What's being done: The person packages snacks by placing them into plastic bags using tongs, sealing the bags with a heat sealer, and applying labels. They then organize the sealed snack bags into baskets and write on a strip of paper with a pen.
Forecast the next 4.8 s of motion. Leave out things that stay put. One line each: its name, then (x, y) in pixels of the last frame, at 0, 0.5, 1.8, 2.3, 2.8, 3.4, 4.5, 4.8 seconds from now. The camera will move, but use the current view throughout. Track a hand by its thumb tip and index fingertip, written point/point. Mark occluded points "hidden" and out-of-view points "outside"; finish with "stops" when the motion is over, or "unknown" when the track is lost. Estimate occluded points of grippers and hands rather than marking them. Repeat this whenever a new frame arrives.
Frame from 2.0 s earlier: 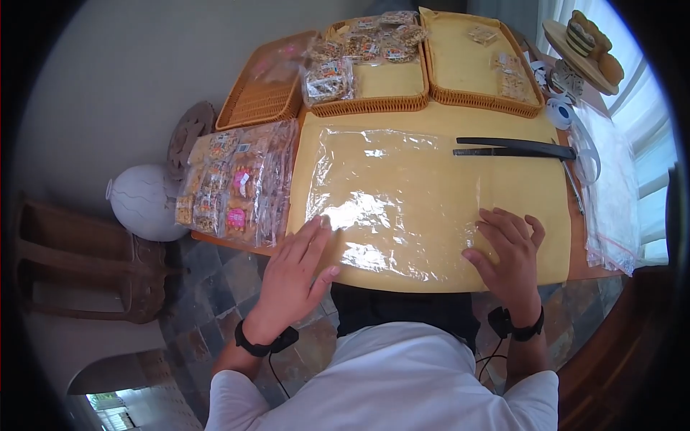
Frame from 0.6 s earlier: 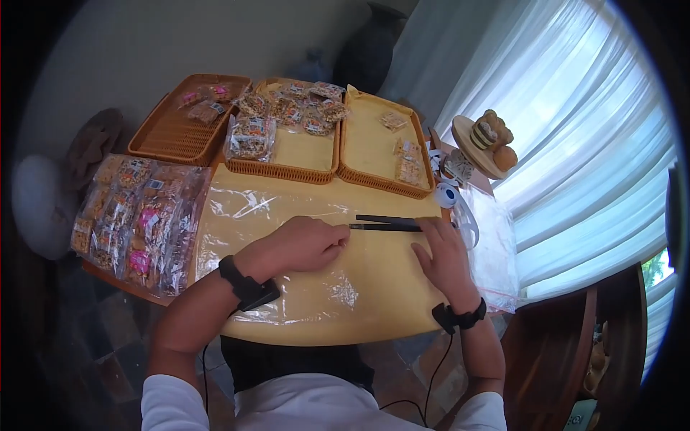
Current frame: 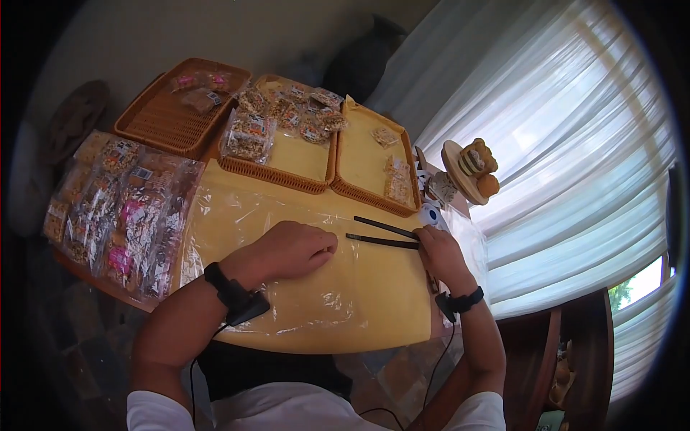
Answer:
black tongs: (395, 236) (439, 210) (395, 183) (407, 194) (415, 275) (372, 267) (341, 252) (337, 247)
large clear plastic bag: (275, 259) (267, 255) (269, 254) (270, 258) (276, 264) (304, 252) (295, 257) (294, 254)
wrapped golden snack square: (397, 187) (397, 187) (357, 166) (364, 162) (374, 247) (312, 272) (273, 285) (273, 285)
left hand: (328, 256)/(326, 252) (327, 257)/(326, 252) (330, 259)/(329, 254) (329, 259)/(329, 254) (335, 255)/(333, 249) (361, 234)/(355, 230) (272, 233)/(302, 228) (278, 231)/(303, 214)
right hand: (422, 245)/(417, 234) (448, 239)/(450, 227) (413, 192)/(414, 202) (416, 206)/(417, 212) (430, 285)/(428, 289) (399, 273)/(394, 274) (372, 271)/(366, 254) (375, 262)/(372, 244)

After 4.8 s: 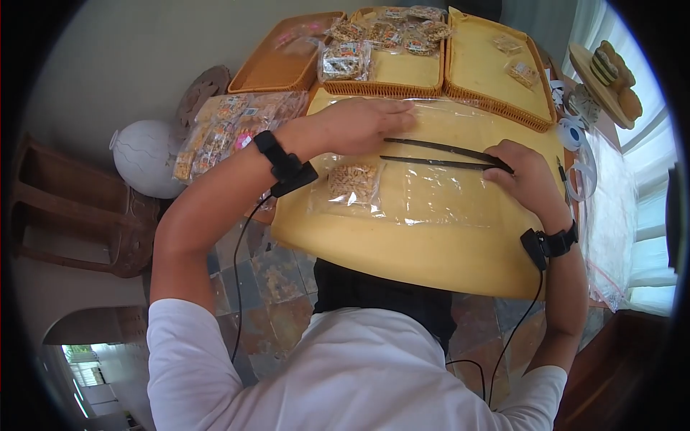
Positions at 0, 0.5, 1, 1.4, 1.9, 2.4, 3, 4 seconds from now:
black tongs: (447, 156) (411, 170) (438, 188) (433, 164) (430, 161) (399, 176) (399, 165) (564, 175)
large clear plastic bag: (401, 164) (398, 171) (394, 170) (398, 177) (404, 179) (399, 181) (396, 172) (373, 168)
wrapped golden snack square: (353, 183) (346, 201) (346, 198) (339, 194) (345, 197) hidden hidden (312, 183)
left hand: (380, 140)/(408, 122) (354, 236)/(349, 163) (341, 186)/(353, 160) (340, 183)/(352, 159) (351, 199)/(348, 151) (372, 237)/(370, 182) (377, 230)/(369, 180) (347, 206)/(335, 159)
right hand: (492, 177)/(490, 155) (477, 184)/(471, 166) (498, 184)/(488, 167) (491, 182)/(484, 162) (485, 184)/(479, 165) (460, 190)/(453, 176) (448, 176)/(439, 157) (591, 202)/(592, 205)

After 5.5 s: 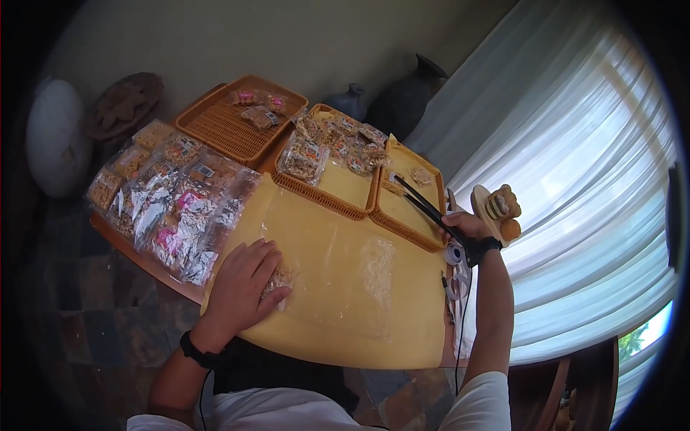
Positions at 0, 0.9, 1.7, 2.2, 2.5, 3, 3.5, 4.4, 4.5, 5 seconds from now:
black tongs: (427, 208) (454, 261) (411, 314) (362, 280) (376, 281) (351, 268) (338, 241) (334, 258) (334, 255) (336, 248)
large clear plastic bag: (321, 269) (332, 274) (327, 276) (331, 267) (329, 268) (326, 268) (333, 266) (341, 278) stops
wrapped golden snack square: (277, 282) (300, 288) stops
wrapped golden snack square with label: (395, 183) (425, 227) (373, 286) (316, 247) (305, 249) (287, 239) (290, 242) (289, 253) stops
left hand: (288, 292)/(276, 256) (290, 292)/(280, 258) (287, 289)/(281, 256) (286, 291)/(282, 256) (288, 289)/(280, 251) (289, 289)/(285, 252) (291, 294)/(288, 255) (318, 308)/(316, 264) (318, 307)/(314, 263) (315, 308)/(301, 252)
right hand: (443, 219)/(440, 225) (465, 277)/(462, 284) (430, 327)/(430, 335) (385, 296)/(386, 307) (399, 297)/(398, 304) (386, 284)/(384, 279) (370, 261)/(371, 244) (374, 281)/(368, 262) (373, 281)/(367, 264) (372, 276)/(367, 257)

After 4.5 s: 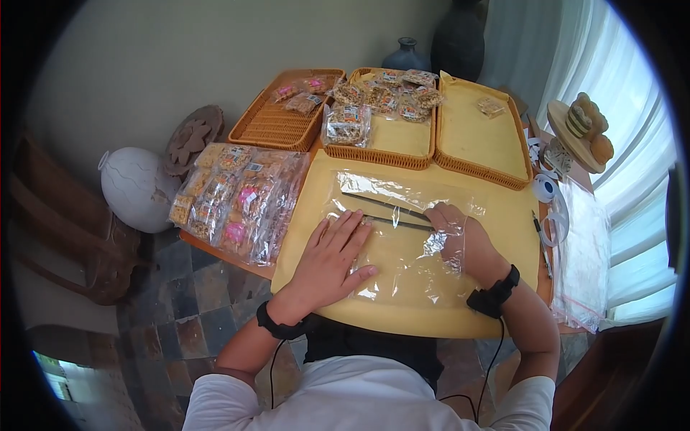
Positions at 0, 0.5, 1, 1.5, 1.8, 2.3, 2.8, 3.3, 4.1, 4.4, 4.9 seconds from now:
black tongs: (392, 212) (396, 205) (400, 188) (539, 232) (529, 130) (507, 126) (509, 118) (520, 153) (511, 169) (544, 243) (510, 288)
wrapped golden snack square: (489, 107) (489, 107) (489, 107) (489, 107) (489, 107) (470, 113) (471, 114) (457, 133) (470, 139) (505, 204) (462, 260)
left hand: (374, 270)/(366, 224) (371, 270)/(349, 215) (368, 268)/(352, 212) (366, 263)/(349, 209) (365, 263)/(346, 209) unknown
right hand: (441, 234)/(430, 215) (441, 228)/(432, 207) (438, 221)/(433, 196) (567, 251)/(565, 255) (544, 144)/(552, 151) (531, 131)/(533, 144) (526, 124)/(529, 131) (540, 156)/(545, 171) (529, 180)/(530, 190) (558, 256)/(557, 267) (527, 301)/(528, 311)

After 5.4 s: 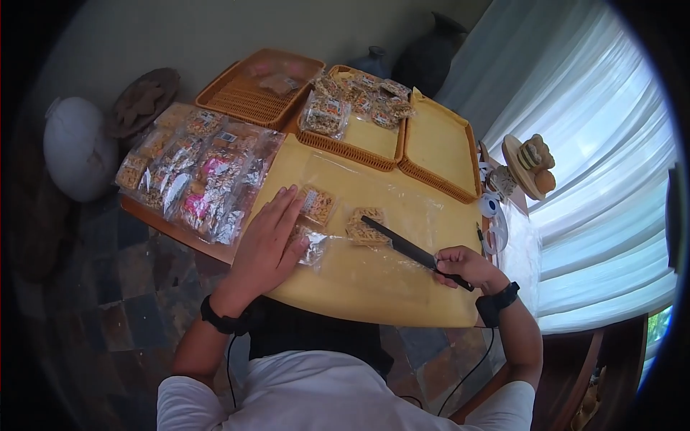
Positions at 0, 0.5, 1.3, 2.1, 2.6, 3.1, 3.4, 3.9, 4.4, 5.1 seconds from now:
black tongs: (415, 253) (395, 226) (391, 225) (386, 232) (408, 226) (397, 215) (383, 245) (401, 218) (389, 222) (384, 252)
large clear plastic bag: (361, 228) (361, 227) (368, 226) (380, 238) (383, 236) (377, 231) (371, 232) (376, 234) stops
wrapped golden snack square with label: (315, 205) (311, 202) (319, 203) (333, 219) (338, 225) (339, 216) hidden hidden hidden hidden
wrapped golden snack square: (368, 225) (342, 190) (341, 184) (341, 184) (341, 184) (336, 177) (338, 174) (336, 173) (334, 173) (330, 172)
left hand: (306, 242)/(299, 197) (302, 250)/(303, 210) (315, 256)/(318, 224) (330, 283)/(337, 241) (341, 249)/(336, 198) (347, 237)/(345, 190) (338, 215)/(347, 184) stops
right hand: (436, 266)/(439, 278) (414, 238)/(417, 254) (420, 240)/(419, 239) (420, 257)/(424, 240) (435, 254)/(440, 240) (434, 238)/(431, 223) (425, 256)/(421, 241) (437, 243)/(434, 229) (430, 249)/(425, 230) (423, 262)/(423, 248)

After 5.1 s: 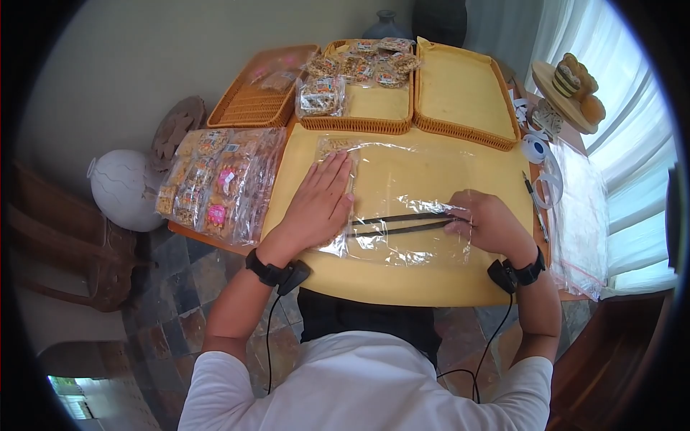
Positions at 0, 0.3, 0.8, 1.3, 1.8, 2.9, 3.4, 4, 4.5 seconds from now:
black tongs: (403, 224) (402, 224) (482, 205) (424, 109) (390, 99) (470, 128) (522, 231) (437, 242) (444, 251)
large clear plastic bag: (394, 201) (392, 201) (379, 193) (366, 196) (360, 198) (366, 189) (374, 197) stops
wrapped golden snack square: (339, 150) (324, 150) stops
wrapped mixed-grain snack: (321, 95) (321, 95) (321, 95) (321, 95) (321, 95) (410, 104) (470, 203) (370, 224) (358, 228)
left hand: (348, 195)/(348, 160) (352, 198)/(346, 159) (343, 197)/(333, 158) (336, 194)/(330, 159) (331, 192)/(329, 161) (338, 199)/(325, 163) (325, 224)/(314, 179) unknown
right hand: (450, 230)/(450, 213) (445, 233)/(444, 214) (517, 217)/(520, 211) (451, 119)/(462, 136) (405, 100)/(416, 115) (491, 142)/(493, 157) (539, 242)/(540, 257) (459, 246)/(465, 262) (482, 252)/(483, 255)

